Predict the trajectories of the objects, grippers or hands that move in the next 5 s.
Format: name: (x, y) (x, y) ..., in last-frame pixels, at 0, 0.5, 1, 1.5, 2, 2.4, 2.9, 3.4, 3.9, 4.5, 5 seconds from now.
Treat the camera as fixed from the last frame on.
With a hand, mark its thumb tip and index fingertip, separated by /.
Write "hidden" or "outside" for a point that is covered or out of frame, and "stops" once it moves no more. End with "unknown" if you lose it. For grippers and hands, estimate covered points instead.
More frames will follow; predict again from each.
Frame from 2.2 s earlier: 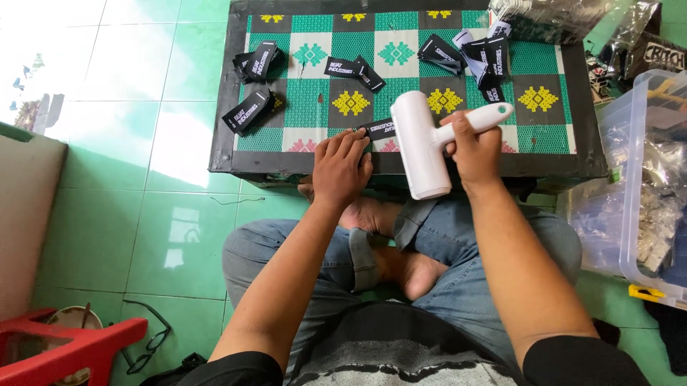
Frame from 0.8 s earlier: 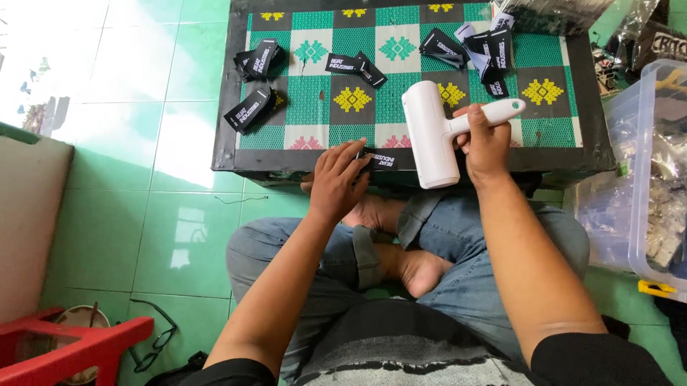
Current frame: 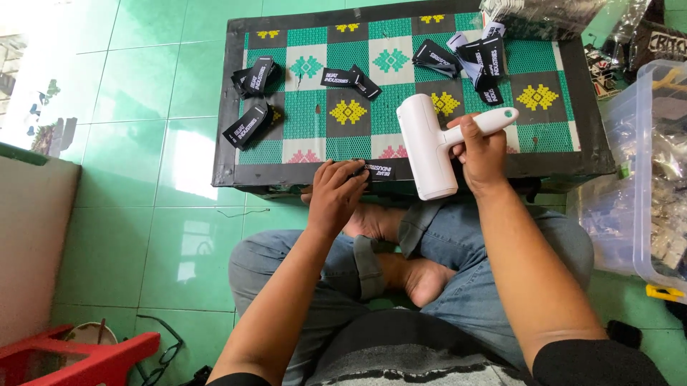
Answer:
white lint roller: (436, 144) (436, 143) (437, 145) (436, 144) (439, 140) (438, 141) (406, 154) (412, 155) (427, 143) (420, 157) (397, 164)
black woven label with white back: (374, 170) (373, 170) (373, 172) (374, 169) (371, 148) (378, 133) (364, 140) (368, 143) (373, 141) (372, 143) (358, 147)
left hand: (366, 182)/(371, 174) (365, 173)/(367, 171) (370, 187)/(371, 174) (367, 172)/(367, 167) (358, 157)/(359, 151) (368, 159)/(365, 141) (365, 161)/(368, 148) (363, 161)/(365, 150) (362, 161)/(364, 152) stops
right hand: (465, 114)/(449, 123) (465, 114)/(449, 123) (466, 115)/(451, 123) (466, 114)/(450, 123) (473, 116)/(456, 123) (472, 116)/(454, 124) (427, 123)/(414, 134) (425, 126)/(422, 137) (444, 112)/(438, 121) (433, 129)/(430, 139) (412, 140)/(406, 146)

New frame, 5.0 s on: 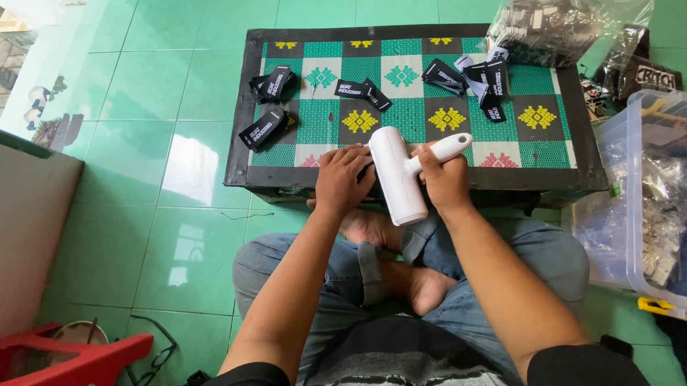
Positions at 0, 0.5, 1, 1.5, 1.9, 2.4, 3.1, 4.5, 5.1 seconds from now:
white lint roller: (407, 170) (429, 167) (418, 169) (415, 167) (435, 164) (415, 169) (414, 168) (454, 154) (444, 154)
black woven label with white back: (369, 153) (383, 149) (377, 149) (374, 149) (383, 149) (372, 150) (371, 149) (380, 145) (386, 148)
right hand: (422, 148)/(415, 154) (449, 141)/(440, 149) (433, 145)/(428, 154) (432, 139)/(424, 148) (454, 136)/(447, 146) (429, 142)/(422, 151) (429, 142)/(423, 150) (496, 130)/(470, 136) (485, 130)/(459, 138)

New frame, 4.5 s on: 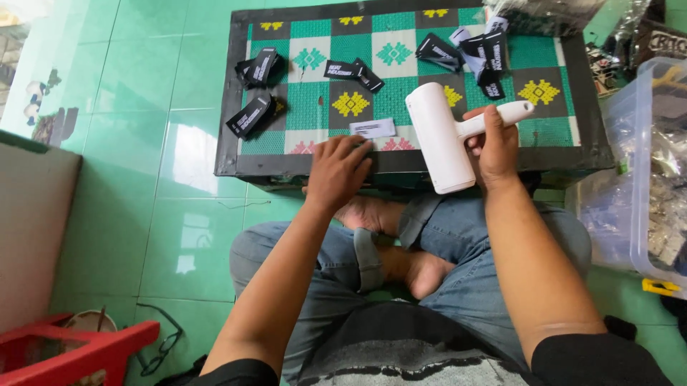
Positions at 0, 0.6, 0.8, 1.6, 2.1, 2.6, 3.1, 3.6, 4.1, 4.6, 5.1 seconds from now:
white lint roller: (450, 135) (439, 136) (417, 147) (419, 147) (431, 145) (414, 147) (407, 150) (425, 137) (430, 141) (455, 129) (454, 130)
black woven label with white back: (372, 129) (379, 131) (376, 131) (377, 131) (381, 130) (372, 131) (367, 130) (378, 131) (380, 131) (384, 164) (316, 139)
left hand: (370, 161)/(370, 144) (377, 157)/(368, 138) (378, 156)/(370, 135) (376, 158)/(368, 141) (374, 156)/(368, 139) (373, 155)/(367, 139) (372, 154)/(367, 138) (373, 155)/(367, 138) (372, 155)/(367, 140) (367, 175)/(375, 163) (309, 143)/(312, 134)
right hand: (494, 108)/(467, 115) (481, 109)/(455, 118) (449, 120)/(430, 130) (441, 119)/(430, 130) (452, 116)/(440, 126) (434, 120)/(424, 129) (424, 122)/(416, 131) (453, 105)/(439, 117) (448, 112)/(440, 120) (496, 104)/(472, 113) (497, 105)/(473, 113)

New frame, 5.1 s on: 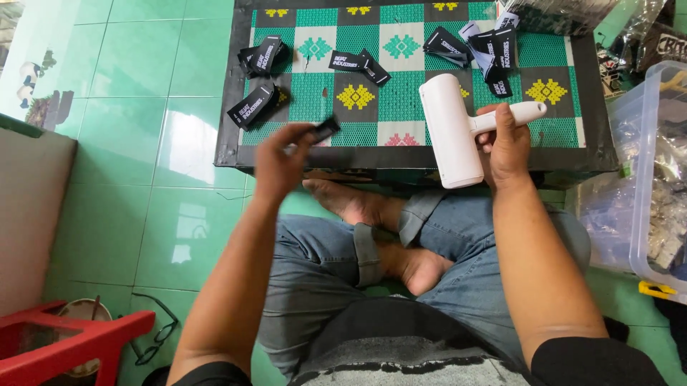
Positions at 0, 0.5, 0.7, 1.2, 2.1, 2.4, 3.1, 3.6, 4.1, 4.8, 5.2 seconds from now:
white lint roller: (460, 129) (462, 130) (464, 129) (464, 132) (463, 134) (463, 134) (470, 128) (463, 131) (423, 158) (447, 150) (441, 147)
black woven label with white back: (319, 133) (258, 101) (254, 106) stops
black woven label with white back: (348, 62) (348, 62) (348, 62) (362, 63) (361, 64) (359, 68) (388, 141) (399, 140) (382, 133) (396, 135) (390, 135)
left hand: (313, 137)/(317, 128) (264, 101)/(261, 88) (327, 110)/(331, 100) (371, 71)/(362, 62) (356, 63)/(361, 66) (372, 74)/(362, 61) (351, 118)/(363, 121) (379, 159)/(386, 141) (378, 161)/(381, 143) stops
right hand: (505, 104)/(480, 112) (507, 106)/(480, 113) (507, 105)/(481, 113) (508, 108)/(483, 119) (506, 110)/(482, 121) (505, 110)/(483, 121) (520, 105)/(488, 113) (513, 107)/(482, 116) (442, 132)/(433, 140) (469, 122)/(459, 133) (464, 120)/(452, 129)

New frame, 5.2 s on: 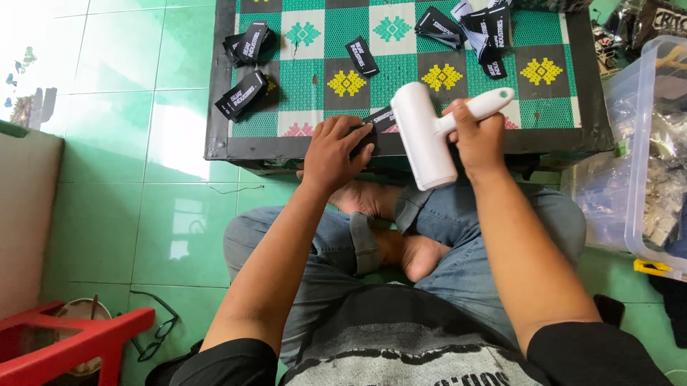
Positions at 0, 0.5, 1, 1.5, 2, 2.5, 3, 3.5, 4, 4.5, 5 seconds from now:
white lint roller: (434, 131) (448, 124) (449, 126) (449, 126) (408, 140) (440, 132) (423, 135) (412, 137) (427, 134) (408, 138) (435, 134)
black woven label with white back: (381, 120) (366, 114) (360, 115) (380, 113) (368, 115) (385, 117) (380, 117) (373, 118) (380, 119) (370, 118) (381, 118)
left hand: (370, 147)/(369, 129) (372, 148)/(367, 129) (371, 148)/(354, 116) (374, 150)/(365, 123) (371, 144)/(370, 125) stops
right hand: (456, 101)/(444, 111) (487, 95)/(465, 106) (489, 98)/(467, 108) (489, 100)/(467, 109) (429, 113)/(419, 120) (464, 103)/(452, 110) (445, 110)/(438, 118) (437, 110)/(425, 119) (449, 108)/(440, 115) (430, 113)/(419, 120) (456, 106)/(446, 115)

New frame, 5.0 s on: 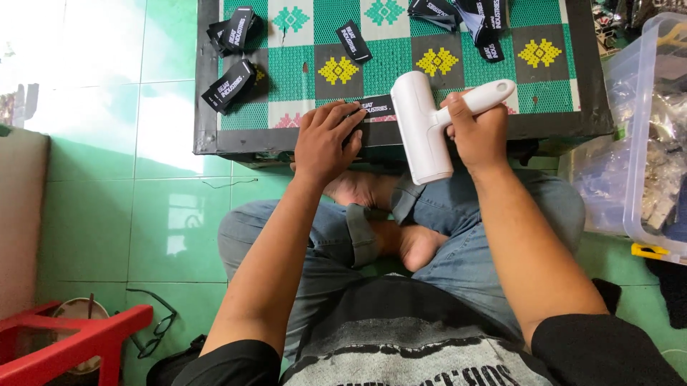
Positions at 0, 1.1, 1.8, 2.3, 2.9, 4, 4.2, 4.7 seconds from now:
white lint roller: (430, 122) (444, 114) (459, 103) (457, 104) (456, 104) (407, 128) (417, 125) (418, 120)
black woven label with white back: (375, 106) (375, 108) (380, 143) (336, 118) (379, 108) (366, 106) (372, 107) (372, 107)
left hand: (360, 133)/(364, 114) (361, 133)/(358, 116) (375, 140)/(385, 140) (333, 117)/(313, 99) (382, 137)/(378, 107) (371, 136)/(367, 115) stops
right hand: (452, 92)/(442, 102) (477, 81)/(459, 93) (513, 76)/(481, 90) (509, 78)/(480, 92) (508, 77)/(481, 91) (430, 98)/(417, 109) (439, 96)/(429, 105) (443, 91)/(429, 103)

